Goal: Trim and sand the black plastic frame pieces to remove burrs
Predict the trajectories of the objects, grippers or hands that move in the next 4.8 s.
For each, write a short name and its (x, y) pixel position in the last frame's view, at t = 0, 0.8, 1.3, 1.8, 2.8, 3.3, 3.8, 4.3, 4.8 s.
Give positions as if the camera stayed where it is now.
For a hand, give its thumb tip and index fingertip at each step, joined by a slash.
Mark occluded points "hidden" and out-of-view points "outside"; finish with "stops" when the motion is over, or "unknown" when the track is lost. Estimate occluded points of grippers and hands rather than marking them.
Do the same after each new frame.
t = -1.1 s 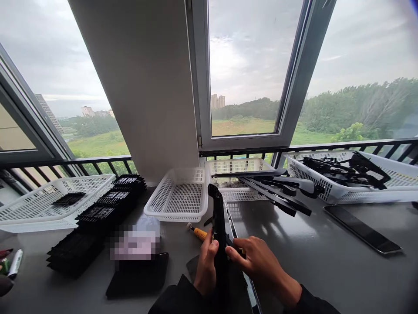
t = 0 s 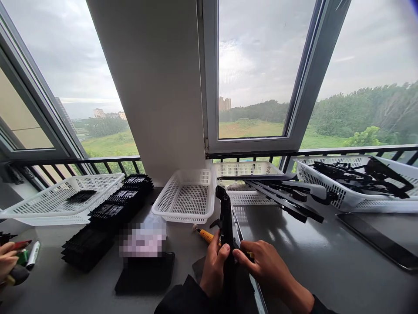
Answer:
left hand: (228, 241)/(230, 227) (228, 240)/(232, 229) (227, 239)/(232, 229) (227, 239)/(232, 230) (227, 239)/(231, 228) (228, 238)/(233, 230) (226, 238)/(228, 228) (227, 238)/(232, 227) (223, 233)/(235, 232)

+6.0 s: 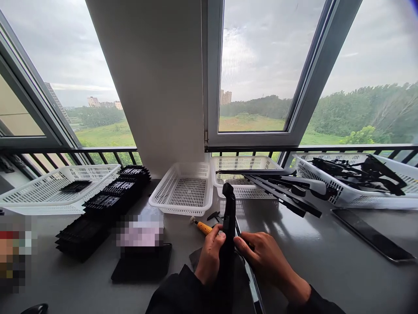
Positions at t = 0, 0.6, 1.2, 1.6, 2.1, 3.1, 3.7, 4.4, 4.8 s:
long black plastic frame piece: (229, 237) (230, 238) (233, 239) (234, 239) (236, 243) (235, 242) (233, 242) (233, 248) (226, 253)
left hand: (225, 230)/(229, 232) (227, 232)/(231, 238) (231, 234)/(235, 238) (231, 232)/(234, 242) (234, 236)/(237, 235) (232, 234)/(237, 235) (228, 232)/(234, 231) (231, 233)/(235, 234) (224, 227)/(224, 223)
right hand: (232, 236)/(247, 256) (236, 233)/(250, 253) (238, 232)/(254, 249) (238, 231)/(253, 250) (237, 233)/(251, 252) (236, 241)/(251, 256) (238, 233)/(252, 251) (239, 231)/(254, 250) (234, 240)/(251, 257)

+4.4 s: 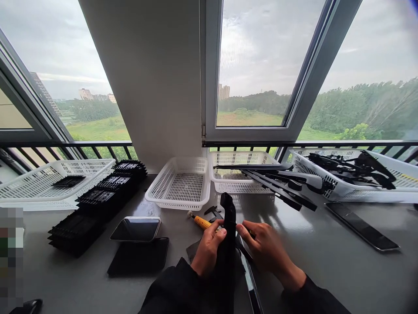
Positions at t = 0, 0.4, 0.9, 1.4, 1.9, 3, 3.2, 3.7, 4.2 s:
long black plastic frame piece: (229, 242) (223, 246) stops
yellow and black utility knife: (250, 233) (246, 239) (249, 234) (245, 239) (243, 240) (244, 237) (246, 237) (246, 237) (243, 238)
left hand: (228, 226)/(232, 228) (221, 221)/(221, 217) (223, 223)/(227, 221) (218, 221)/(220, 218) (218, 221)/(222, 217) (223, 223)/(227, 219) (222, 224)/(228, 221) (226, 226)/(232, 222) (225, 226)/(233, 223)
right hand: (235, 225)/(250, 243) (230, 233)/(247, 250) (235, 226)/(251, 244) (231, 232)/(248, 248) (230, 229)/(240, 250) (231, 228)/(238, 248) (234, 225)/(241, 246) (233, 227)/(242, 248) (231, 229)/(238, 247)

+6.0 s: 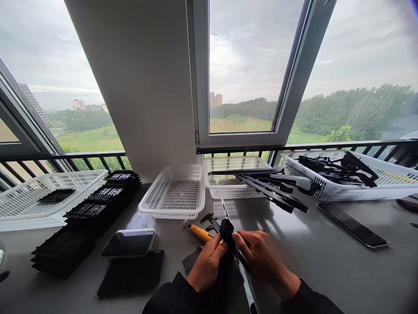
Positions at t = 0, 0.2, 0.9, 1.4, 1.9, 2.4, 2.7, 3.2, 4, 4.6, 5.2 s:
yellow and black utility knife: (246, 242) (249, 237) (249, 237) (249, 232) (249, 237) (245, 240) (245, 241) (249, 230) (249, 239) (248, 239) (244, 243)
right hand: (233, 233)/(244, 251) (235, 230)/(244, 248) (236, 227)/(245, 248) (238, 227)/(244, 246) (236, 230)/(246, 249) (233, 233)/(243, 250) (233, 233)/(243, 251) (239, 225)/(246, 245) (234, 230)/(250, 249) (234, 231)/(248, 252) (231, 235)/(244, 254)

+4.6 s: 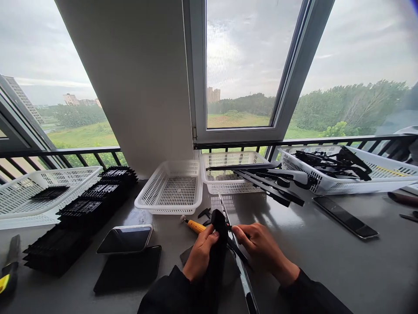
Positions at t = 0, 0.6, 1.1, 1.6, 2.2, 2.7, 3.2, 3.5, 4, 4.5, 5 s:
yellow and black utility knife: (246, 234) (242, 238) (242, 236) (240, 240) (239, 239) (245, 232) (245, 232) (239, 243) (239, 243) (238, 243) (237, 238)
left hand: (221, 230)/(229, 225) (221, 229)/(227, 224) (221, 229)/(227, 224) (217, 226)/(222, 221) (216, 225)/(222, 223) (219, 230)/(226, 225) (218, 228)/(225, 224) (213, 224)/(219, 220) (213, 224)/(220, 221) (212, 223)/(217, 220) (213, 223)/(218, 226)
right hand: (232, 226)/(246, 247) (228, 230)/(242, 248) (230, 228)/(242, 246) (227, 232)/(237, 249) (227, 230)/(238, 249) (233, 223)/(243, 242) (233, 224)/(245, 244) (226, 237)/(241, 254) (226, 236)/(240, 255) (225, 232)/(236, 252) (225, 229)/(233, 249)

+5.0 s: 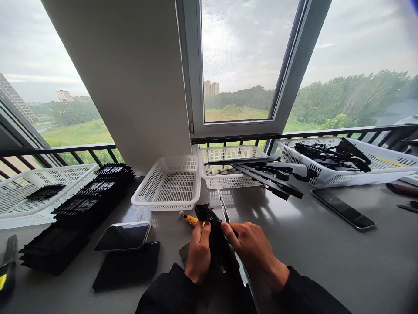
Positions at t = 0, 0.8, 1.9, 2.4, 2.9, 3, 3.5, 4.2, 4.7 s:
long black plastic frame piece: (219, 249) (214, 247) (204, 240) (209, 244) (214, 243) (209, 243) (211, 242) stops
yellow and black utility knife: (234, 232) (235, 235) (229, 260) (231, 246) (236, 231) (231, 239) stops
left hand: (210, 219)/(215, 221) (213, 219)/(221, 218) (204, 214)/(207, 218) (209, 217)/(216, 220) (209, 218)/(213, 217) (204, 216)/(208, 216) (205, 213)/(213, 217) (207, 214)/(223, 219) (205, 214)/(220, 218)
right hand: (223, 224)/(231, 243) (222, 226)/(232, 244) (210, 258)/(223, 269) (217, 239)/(229, 254) (222, 225)/(226, 233) (217, 234)/(223, 242) (220, 231)/(231, 249) stops

